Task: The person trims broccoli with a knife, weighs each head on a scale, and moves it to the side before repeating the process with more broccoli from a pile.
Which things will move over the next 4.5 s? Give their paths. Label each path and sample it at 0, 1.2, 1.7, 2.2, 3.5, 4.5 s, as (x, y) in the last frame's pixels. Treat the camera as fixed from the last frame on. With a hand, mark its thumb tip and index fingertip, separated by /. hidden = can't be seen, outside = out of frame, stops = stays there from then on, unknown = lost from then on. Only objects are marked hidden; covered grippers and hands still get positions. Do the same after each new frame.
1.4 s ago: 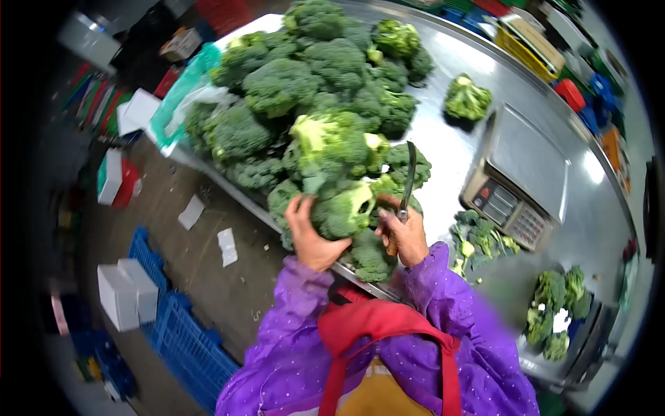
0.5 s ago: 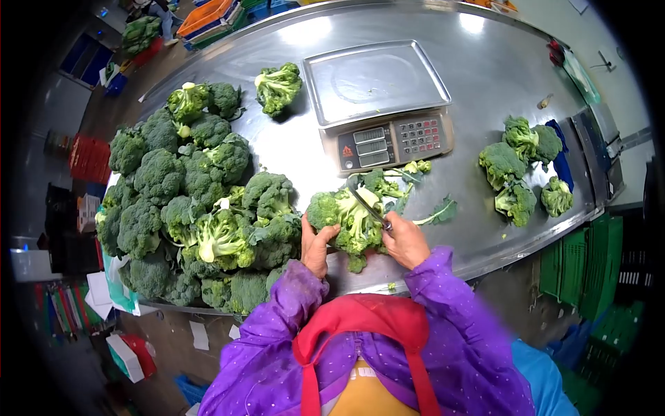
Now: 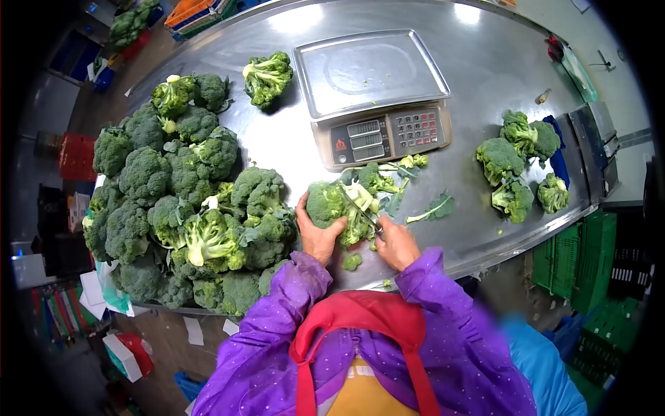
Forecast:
curved knife with wooden handle: (364, 213) (401, 207) (347, 207) (402, 211) (358, 224) (387, 222)
broccoli head: (341, 211) (331, 207) (320, 206) (311, 215) (315, 193) (322, 187)
left hand: (342, 219)/(307, 195) (316, 227)/(309, 198) (310, 230)/(301, 195) (308, 241)/(273, 197) (323, 222)/(291, 181) (307, 188)/(308, 153)
right hand: (377, 237)/(381, 227) (402, 221)/(403, 210) (376, 227)/(380, 212) (396, 222)/(399, 215) (382, 249)/(389, 234) (408, 237)/(409, 227)

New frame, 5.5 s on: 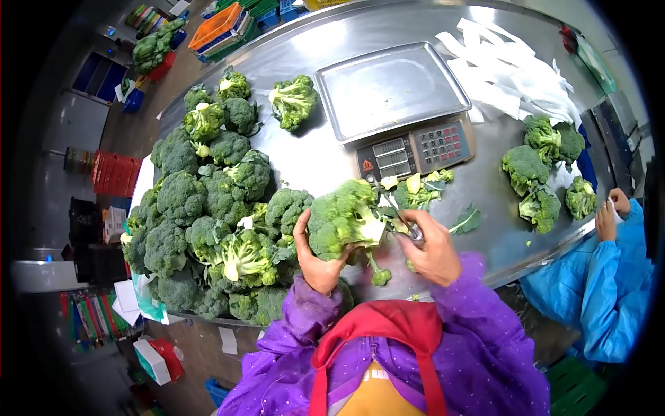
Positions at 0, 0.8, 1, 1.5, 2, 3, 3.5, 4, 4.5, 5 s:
curved knife with wooden handle: (397, 212) (428, 248) (429, 244) (448, 248) (432, 247) (402, 179) (458, 236) (442, 246) (453, 243) (482, 255)
broccoli head: (344, 219) (287, 215) (294, 175) (377, 94) (364, 94) (383, 121) (363, 90) (353, 115) (372, 102) (498, 127)
left hand: (351, 243)/(308, 210) (309, 234)/(256, 221) (309, 189)/(265, 161) (364, 122)/(362, 68) (298, 129)/(267, 86) (383, 140)/(373, 91) (367, 104)/(349, 65) (349, 113)/(315, 55) (371, 130)/(345, 81) (453, 151)/(443, 97)
right hand: (398, 236)/(403, 217) (433, 263)/(437, 258) (430, 259)/(434, 254) (446, 267)/(449, 262) (432, 264)/(434, 258) (415, 196)/(422, 189) (456, 251)/(457, 246) (439, 266)/(442, 262) (450, 260)/(452, 256) (476, 259)/(476, 257)

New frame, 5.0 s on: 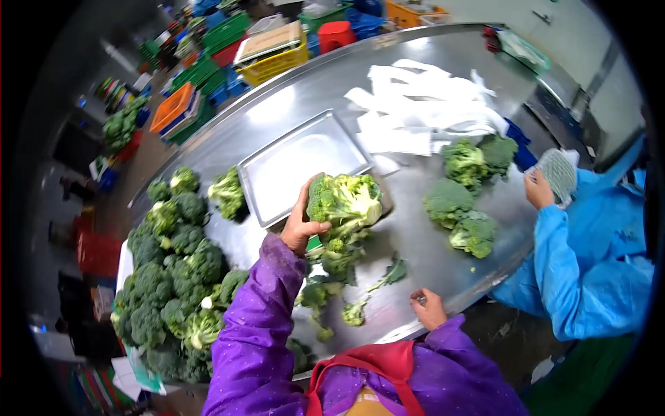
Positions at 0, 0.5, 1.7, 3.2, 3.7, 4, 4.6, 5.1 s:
curved knife with wooden handle: (418, 296) (441, 276) (316, 301) (268, 316) (338, 310) (339, 300) (365, 233) (343, 280)
broccoli head: (344, 202) (486, 165) (481, 218) stops
broccoli head: (204, 328) (204, 328) (212, 320) (251, 324) (251, 326) (240, 281) (309, 278) (270, 271)
left hand: (326, 227)/(321, 176) (470, 200)/(475, 148) (209, 332)/(192, 323) (245, 345)/(221, 318) (239, 347)/(228, 319) (242, 310)/(205, 272) (292, 304)/(273, 245) (262, 294)/(243, 265)
right hand: (411, 302)/(413, 299) (429, 294)/(432, 293) (316, 322)/(318, 319) (291, 326)/(290, 321) (339, 323)/(343, 319) (337, 312)/(344, 308) (353, 257)/(345, 260) (316, 288)/(327, 266)

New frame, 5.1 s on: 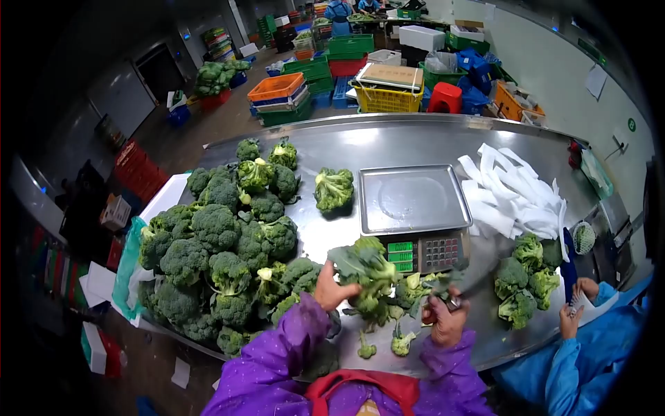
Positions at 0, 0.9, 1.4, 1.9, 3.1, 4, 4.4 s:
curved knife with wooden handle: (453, 296) (421, 276) (470, 277) (445, 285) (443, 309) (473, 326) (410, 308)
broccoli head: (366, 272) (397, 295) (397, 295) (396, 273) (421, 194) (534, 291) (534, 291)
left hand: (356, 288)/(345, 256) (387, 305)/(380, 271) (372, 306)/(368, 277) (357, 280)/(368, 254) (402, 211)/(400, 174) (448, 262)/(459, 240) (291, 335)/(280, 304)
right hand: (429, 296)/(442, 282) (414, 291)/(422, 288) (453, 286)/(457, 290) (427, 288)/(429, 284) (426, 321)/(425, 324) (449, 337)/(450, 338) (393, 328)/(394, 330)

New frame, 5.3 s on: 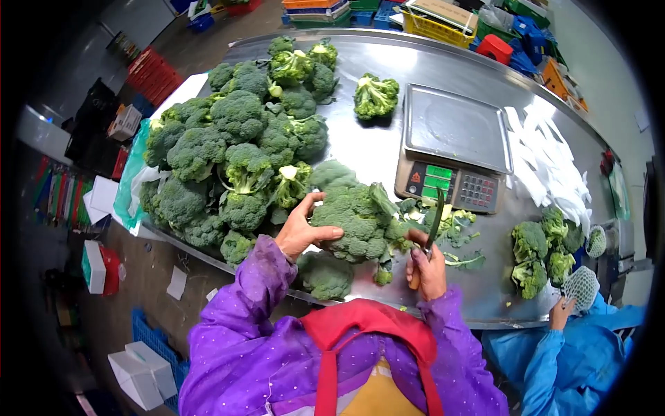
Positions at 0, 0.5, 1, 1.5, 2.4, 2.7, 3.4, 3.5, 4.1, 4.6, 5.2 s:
curved knife with wooden handle: (433, 229) (450, 221) (413, 237) (414, 262) (440, 203) (437, 239) (469, 238) (456, 227) (465, 231) (445, 265) (453, 261)
broccoli head: (356, 219) (388, 233) (378, 228) (374, 242) (388, 232) (390, 228) (402, 215) (409, 213) (418, 204) (464, 118) (477, 121)
broccoli leaf with stalk: hidden hidden hidden hidden hidden hidden hidden hidden (474, 268) (430, 291) (454, 289)
left hand: (339, 230)/(328, 198) (352, 235)/(359, 212) (371, 245)/(358, 215) (363, 260)/(348, 233) (383, 256)/(368, 214) (381, 253)/(365, 211) (395, 245)/(375, 203) (402, 243)/(380, 201) (407, 234)/(388, 185) (446, 132)/(455, 96) (432, 118)/(427, 71)
right hand: (413, 247)/(411, 234) (427, 238)/(423, 229) (415, 261)/(422, 247) (417, 269)/(420, 264) (431, 220)/(433, 225) (425, 241)/(428, 238) (450, 246)/(454, 237) (431, 249)/(442, 231) (451, 248)/(448, 238) (424, 285)/(448, 264) (446, 285)/(462, 269)

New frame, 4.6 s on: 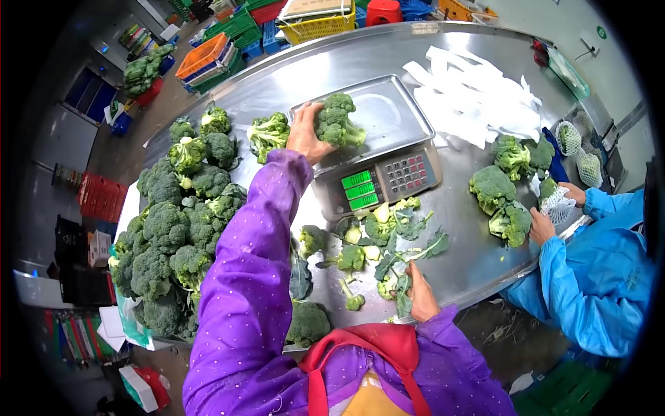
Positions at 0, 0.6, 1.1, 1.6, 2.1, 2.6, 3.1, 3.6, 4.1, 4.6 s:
curved knife with wooden handle: (406, 264) (410, 259) (415, 271) (406, 211) (385, 224) (351, 249) (329, 240) (370, 273) (330, 267) (376, 251)
broccoli head: (338, 122) (348, 119) (356, 116) (354, 176) (337, 231) (298, 223) (275, 216) (255, 233) (276, 224) (245, 217)
broccoli leaf with stalk: (403, 295) (423, 286) (435, 295) (419, 245) (392, 265) (369, 282) (345, 273) (378, 303) (364, 288) (386, 270)
left hand: (334, 143)/(321, 103) (297, 149)/(272, 104) (351, 127)/(344, 93) (338, 174)/(330, 152) (328, 249)/(309, 208) (304, 243)/(271, 207) (282, 242)/(244, 204) (263, 253)/(232, 216) (283, 244)/(254, 201) (248, 246)/(220, 206)
right hand: (395, 292)/(410, 261) (413, 286)/(422, 263) (420, 295)/(431, 277) (387, 233)/(399, 208) (373, 247)/(370, 238) (376, 275)/(375, 260) (356, 266)/(354, 249) (380, 294)/(375, 276) (365, 284)/(356, 266) (388, 268)/(384, 248)

